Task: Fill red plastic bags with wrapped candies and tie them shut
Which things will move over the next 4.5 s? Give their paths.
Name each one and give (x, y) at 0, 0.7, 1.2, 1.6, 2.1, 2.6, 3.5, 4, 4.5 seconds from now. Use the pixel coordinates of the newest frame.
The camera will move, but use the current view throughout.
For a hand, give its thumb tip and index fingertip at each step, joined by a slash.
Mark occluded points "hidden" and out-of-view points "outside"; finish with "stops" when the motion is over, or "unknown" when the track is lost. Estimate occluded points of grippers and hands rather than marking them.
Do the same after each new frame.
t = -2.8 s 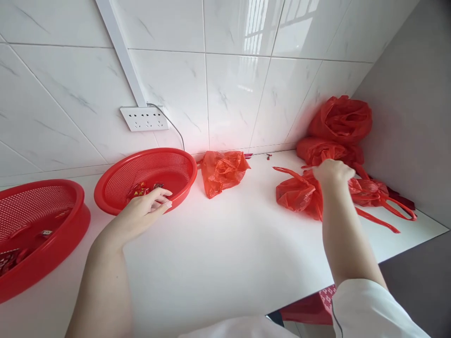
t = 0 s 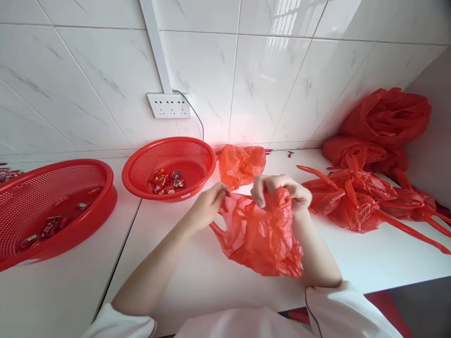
red plastic bag: (261, 233) (213, 212) (211, 220) (220, 237) (211, 227) (200, 228) stops
red plastic colander basket: (169, 168) (169, 168) (169, 168) (169, 168) (169, 168) (169, 168) (175, 148) (197, 154) hidden
bunch of wrapped candies: (166, 181) (166, 181) (166, 181) (166, 181) (166, 181) (166, 181) (167, 175) (189, 183) (193, 183)
left hand: (227, 193)/(231, 198) (190, 188)/(192, 195) (199, 221)/(200, 217) (202, 227)/(201, 229) (195, 239)/(196, 214) (160, 191)/(168, 209) (172, 200)/(177, 192) (190, 210)/(192, 199) unknown
right hand: (281, 192)/(286, 203) (214, 215)/(211, 212) (220, 211)/(228, 220) (223, 232)/(214, 239) (239, 228)/(225, 207) (220, 199)/(212, 196) (213, 200)/(204, 200) (202, 208)/(192, 197) (202, 215)/(194, 210)

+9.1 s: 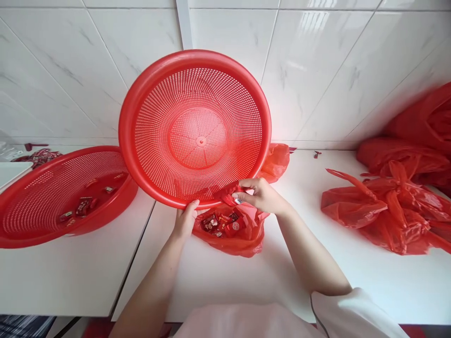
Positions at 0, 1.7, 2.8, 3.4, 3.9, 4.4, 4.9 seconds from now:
red plastic colander basket: (196, 131) outside (57, 195) stops
red plastic colander basket: (68, 194) (160, 176) (192, 162) stops
bunch of wrapped candies: (85, 205) (149, 188) (189, 172) stops
left hand: (198, 199)/(191, 184) (1, 277)/(10, 247) (83, 225)/(80, 232) (207, 207)/(204, 212) (224, 210)/(226, 211) (226, 211)/(224, 201) (221, 211)/(224, 209)
right hand: (235, 197)/(232, 197) (192, 188)/(192, 190) (251, 186)/(252, 190) (232, 207)/(231, 197) (239, 206)/(234, 199) (234, 196)/(231, 204) (229, 213)/(231, 212)

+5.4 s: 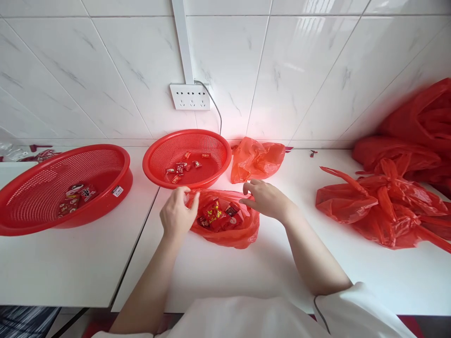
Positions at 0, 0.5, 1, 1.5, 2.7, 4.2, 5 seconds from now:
red plastic bag: (225, 221) (223, 221) (216, 210) (242, 210) (231, 205) (242, 192) (253, 210)
left hand: (199, 196)/(189, 191) (186, 200)/(180, 209) (158, 168)/(163, 168) (254, 202)/(254, 174) (216, 188)/(233, 186) (180, 157)/(191, 177) (214, 175)/(214, 176)
right hand: (243, 198)/(246, 196) (244, 202)/(269, 204) (275, 172)/(277, 176) (237, 177)/(224, 178) (243, 170)/(231, 158) (321, 142)/(301, 168) (246, 216)/(244, 189)

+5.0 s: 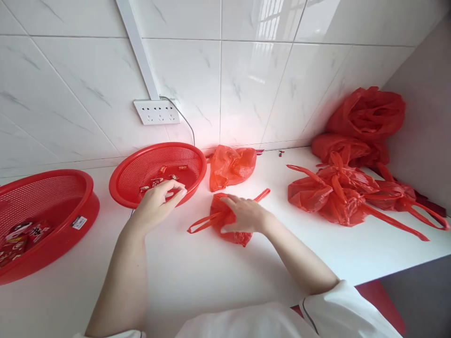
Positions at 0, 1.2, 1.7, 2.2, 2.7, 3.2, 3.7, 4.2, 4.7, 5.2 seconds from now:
red plastic bag: (229, 220) (365, 160) stops
red plastic bag: (231, 165) (231, 165) (230, 165) (232, 187) (204, 235) (219, 233) (198, 240) (219, 230) (220, 229) (216, 222)
left hand: (186, 191)/(188, 191) (179, 193)/(177, 200) (182, 197)/(180, 204) (220, 204)/(213, 193) (176, 188)/(179, 181) (183, 219)/(171, 228) (128, 176)/(150, 192) (186, 224)/(181, 202) (203, 239)/(206, 233) (194, 238)/(216, 218)
right hand: (226, 225)/(222, 199) (315, 141)/(306, 142) (220, 181)/(220, 183) (208, 195)/(192, 180) (223, 247)/(229, 249) (272, 222)/(285, 217) (276, 232)/(271, 239) (243, 218)/(246, 226) (260, 227)/(243, 215) (236, 223)/(216, 199)

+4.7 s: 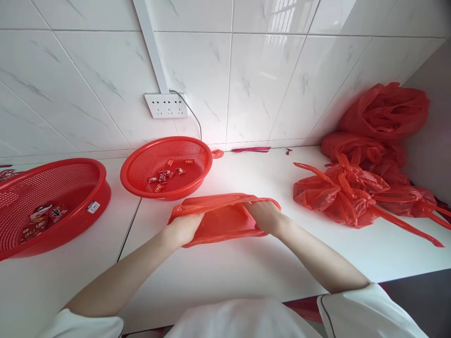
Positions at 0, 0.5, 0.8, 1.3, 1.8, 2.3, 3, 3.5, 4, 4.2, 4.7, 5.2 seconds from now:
red plastic colander basket: (166, 167) (166, 167) (166, 167) (167, 165) (183, 152) (193, 150) (199, 152) (196, 151) (200, 151) (200, 150) (187, 147) (201, 149)
bunch of wrapped candies: (164, 176) (164, 176) (164, 176) (162, 170) (201, 184) (203, 187) (202, 190) stops
left hand: (206, 229)/(209, 223) (198, 228)/(220, 210) (199, 229)/(207, 202) (181, 194)/(181, 191) (191, 205)/(193, 198) (197, 207)/(197, 196) (197, 208)/(198, 199) (194, 207)/(197, 201) (195, 208)/(197, 201) (196, 207)/(197, 198) (191, 205)/(193, 194) (196, 207)/(199, 196)
right hand: (262, 221)/(246, 209) (239, 217)/(220, 193) (238, 217)/(223, 194) (226, 189)/(220, 185) (227, 180)/(223, 179) (215, 192)/(209, 194) (220, 192)/(215, 183) (224, 197)/(218, 194) (218, 190)/(212, 191) (209, 203)/(202, 190) (213, 199)/(205, 188) (210, 197)/(206, 186)

